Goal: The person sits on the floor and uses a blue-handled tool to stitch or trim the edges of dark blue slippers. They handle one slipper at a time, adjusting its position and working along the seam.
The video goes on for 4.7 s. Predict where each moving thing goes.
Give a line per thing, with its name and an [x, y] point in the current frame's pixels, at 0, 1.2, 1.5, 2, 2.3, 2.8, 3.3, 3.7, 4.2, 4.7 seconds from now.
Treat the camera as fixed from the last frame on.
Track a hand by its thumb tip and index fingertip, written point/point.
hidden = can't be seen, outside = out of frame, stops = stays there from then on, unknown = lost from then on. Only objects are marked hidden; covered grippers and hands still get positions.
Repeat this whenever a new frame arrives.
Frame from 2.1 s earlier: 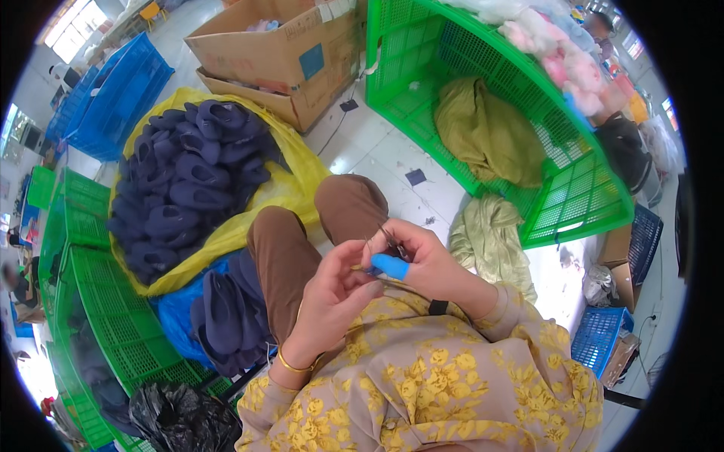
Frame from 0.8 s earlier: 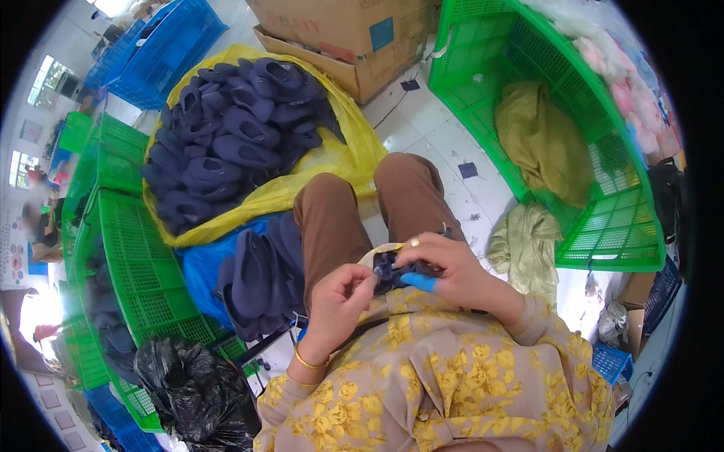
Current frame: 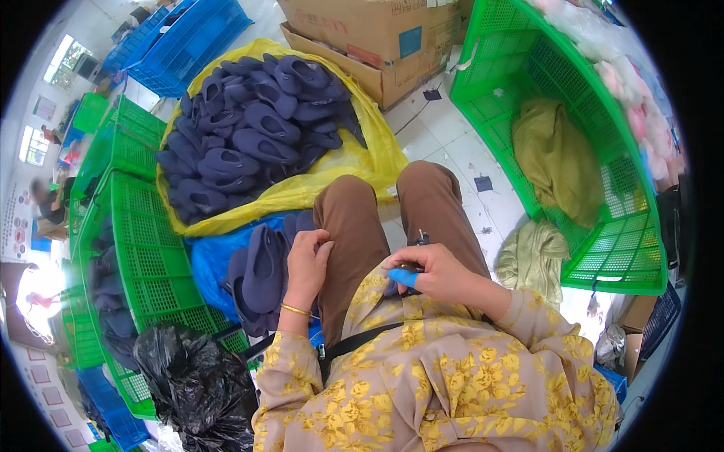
black thread snips: [422, 238] [415, 245] [413, 247] [413, 255] [414, 246] [418, 248] [421, 245] [420, 243] [419, 243] [407, 258]
left hand: [328, 244]/[325, 237] [362, 279]/[362, 269] [365, 280]/[370, 270] [349, 298]/[349, 288] [363, 286]/[373, 267] [357, 287]/[361, 279] [348, 285]/[350, 280] [344, 288]/[348, 286] [334, 287]/[340, 286] [364, 288]/[363, 281]
right hand: [394, 276]/[387, 274] [378, 275]/[372, 273] [381, 281]/[374, 275] [388, 273]/[380, 267] [385, 282]/[379, 277] [384, 283]/[384, 283] [389, 280]/[387, 273] [390, 279]/[388, 270] [386, 276]/[386, 270] [383, 268]/[376, 263]

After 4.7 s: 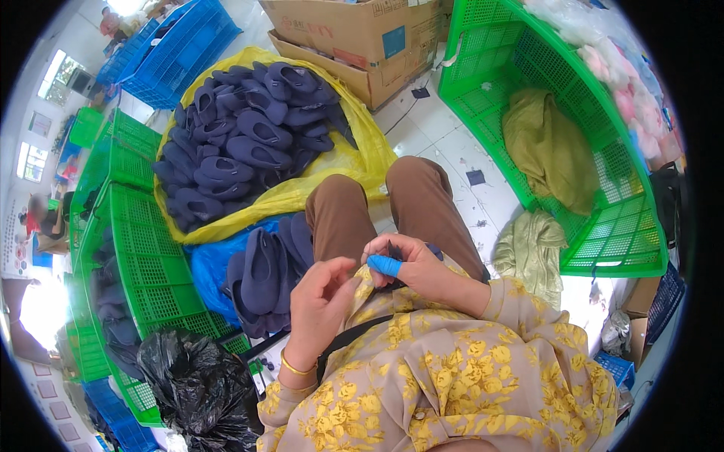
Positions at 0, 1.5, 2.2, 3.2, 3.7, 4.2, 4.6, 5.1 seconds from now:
black thread snips: [395, 251] [392, 259] [405, 249] [405, 253] [441, 245] [498, 212] hidden hidden
left hand: [354, 283]/[353, 275] [355, 263]/[355, 258] [335, 258]/[335, 261] [328, 251]/[332, 247] [405, 254]/[399, 261] [419, 229]/[425, 243] [390, 207]/[388, 208] [350, 185]/[349, 190]
right hand: [372, 262]/[365, 257] [371, 272]/[370, 272] [377, 261]/[376, 265] [376, 266]/[374, 270] [413, 272]/[409, 265] [445, 246]/[442, 231] unknown

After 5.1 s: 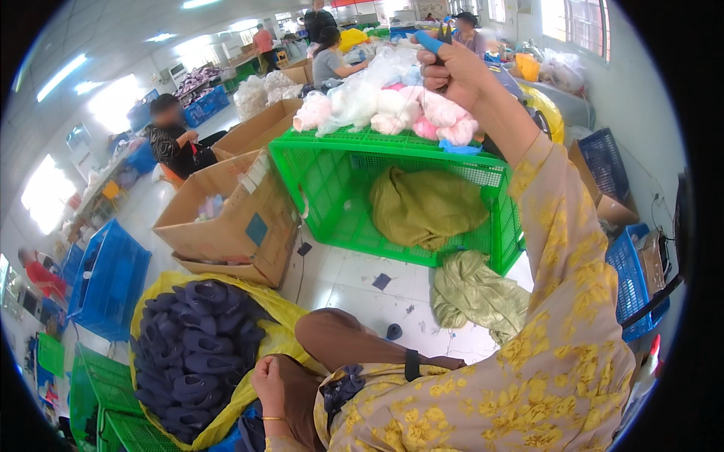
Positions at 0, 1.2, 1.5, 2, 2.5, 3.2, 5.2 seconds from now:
black thread snips: [445, 35] [423, 38] [383, 121] [378, 161] [385, 172] [347, 225] hidden
left hand: [274, 360]/[276, 363] [292, 301]/[295, 291] [382, 351]/[401, 341] outside outside [330, 279]/[330, 264] [342, 288]/[349, 289]
right hand: [424, 44]/[412, 39] [402, 45]/[398, 44] [358, 142]/[357, 145] [360, 189]/[355, 189] [362, 199]/[355, 198] [323, 267]/[325, 261] [563, 47]/[563, 41]

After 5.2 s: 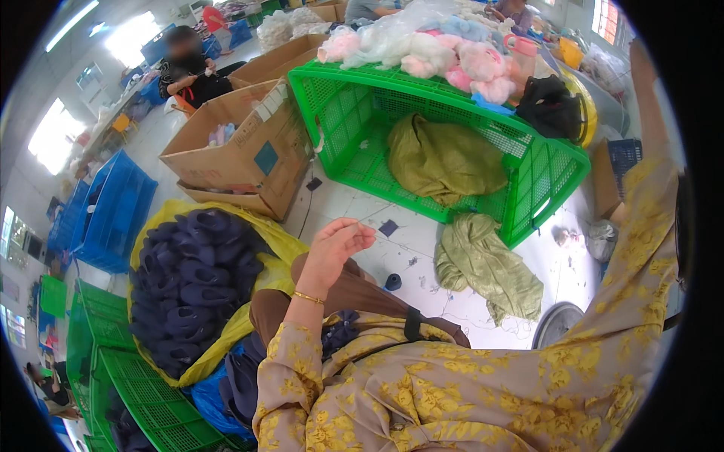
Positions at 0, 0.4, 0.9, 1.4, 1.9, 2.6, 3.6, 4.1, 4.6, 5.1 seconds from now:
black thread snips: hidden [477, 179] [381, 236] [391, 228] [379, 228] [356, 276] [350, 271] [350, 286] [340, 301] [486, 113]
left hand: [352, 224]/[360, 228] [364, 218]/[370, 221] [372, 216]/[381, 220] [361, 242]/[368, 242] [319, 270]/[333, 272] [330, 295]/[332, 288] [322, 313]/[317, 321] [324, 331]/[305, 331] [306, 336]/[308, 330] [199, 383]/[203, 381]
right hand: [620, 44]/[621, 40] [462, 205]/[449, 189] [402, 249]/[393, 241] [374, 242]/[366, 235] [363, 246]/[365, 249] [339, 292]/[338, 295] [336, 314]/[335, 306] [334, 307]/[339, 312] [332, 315]/[330, 310] [481, 105]/[479, 107]

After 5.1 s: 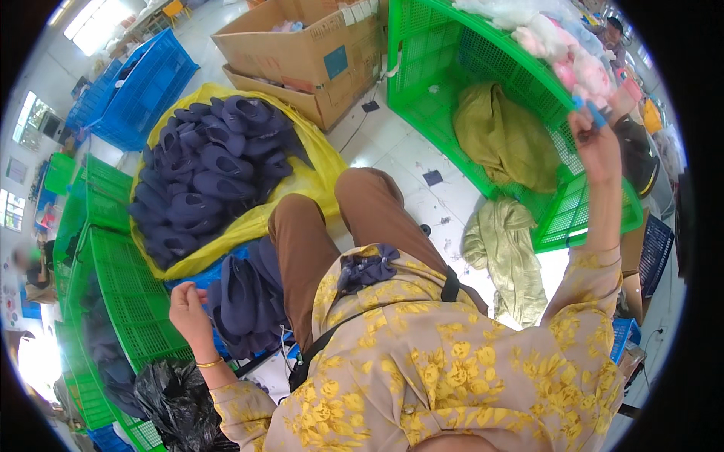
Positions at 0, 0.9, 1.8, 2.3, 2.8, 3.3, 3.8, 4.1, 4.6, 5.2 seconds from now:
black thread snips: [592, 118] [489, 191] hidden hidden hidden hidden hidden [407, 193] hidden hidden
navy blue slipper: [238, 296] [238, 296] [238, 296] [238, 296] [238, 296] [238, 296] [238, 296] [238, 296] [239, 280] [265, 270]
left hand: [190, 287]/[194, 285] [351, 251]/[340, 240] [367, 256]/[356, 247] [365, 278]/[345, 252] [366, 269]/[351, 245] [364, 267]/[348, 247] [298, 270]/[297, 270] [257, 311]/[255, 311] [259, 298]/[251, 298] [248, 249]/[254, 247]
right hand: [590, 108]/[588, 108] [477, 203]/[474, 190] [397, 250]/[402, 245] [391, 254]/[396, 252] [393, 256]/[398, 252] [391, 255]/[395, 252] [416, 211]/[419, 210] [391, 206]/[395, 208] [382, 219]/[385, 219] [611, 168]/[614, 168]

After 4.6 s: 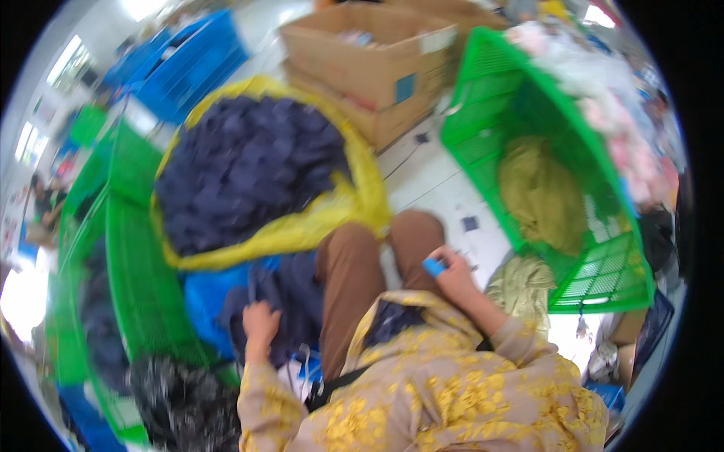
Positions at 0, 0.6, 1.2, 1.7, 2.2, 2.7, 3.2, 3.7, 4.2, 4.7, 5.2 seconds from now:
black thread snips: hidden hidden [481, 271] [416, 281] [432, 298] [451, 281] [443, 288] [441, 299] [444, 292] [447, 285] [449, 277]
navy blue slipper: [264, 294] [308, 299] [380, 253] [384, 265] [379, 268] stops
small navy fabric bow: hidden hidden hidden hidden [399, 311] [413, 297] [407, 298] [403, 298] [398, 293] stops
left hand: [278, 313]/[269, 312] [288, 270]/[295, 269] [378, 268]/[377, 252] [388, 276]/[390, 263] [391, 316]/[388, 298] [391, 318]/[390, 310] [394, 316]/[395, 309] [391, 318]/[394, 303] [395, 321]/[393, 300] [399, 325]/[394, 298] [395, 332]/[399, 326]
right hand: [428, 263]/[429, 264] [635, 247]/[637, 247] [470, 275]/[468, 265] [404, 314]/[391, 306] [415, 308]/[415, 305] [433, 288]/[433, 289] [430, 290]/[431, 290] [417, 312]/[416, 320] [412, 307]/[410, 312] [412, 306]/[409, 310] [416, 298]/[418, 283]

